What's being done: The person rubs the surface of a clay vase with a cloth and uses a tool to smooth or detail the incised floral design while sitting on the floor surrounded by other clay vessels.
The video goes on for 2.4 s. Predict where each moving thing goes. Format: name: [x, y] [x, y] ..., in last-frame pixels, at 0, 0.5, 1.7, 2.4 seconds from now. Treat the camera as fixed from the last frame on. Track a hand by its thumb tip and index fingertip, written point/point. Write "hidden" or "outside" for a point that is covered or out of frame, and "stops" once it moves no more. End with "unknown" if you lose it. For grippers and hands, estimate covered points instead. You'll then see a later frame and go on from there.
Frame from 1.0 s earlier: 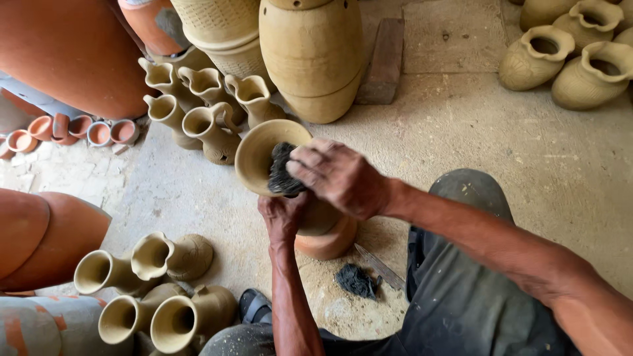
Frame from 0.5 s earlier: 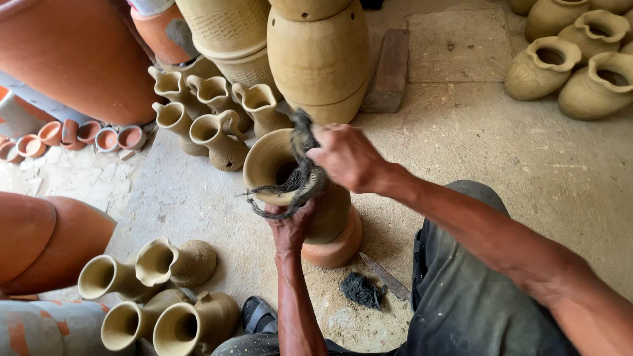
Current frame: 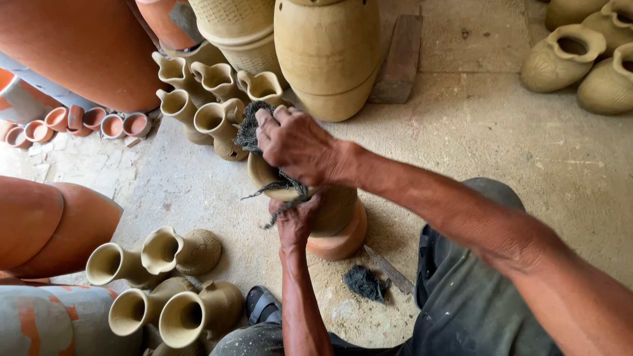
dark frayed cloth: [257, 133] [250, 171] [252, 197] [264, 173]
left hand: [310, 195]/[316, 190] [316, 197]/[307, 192] [323, 198]/[303, 181] [319, 194]/[308, 189]
right hand: [278, 139]/[288, 138] [266, 181]/[282, 180] [254, 181]/[262, 179] [264, 150]/[271, 148]

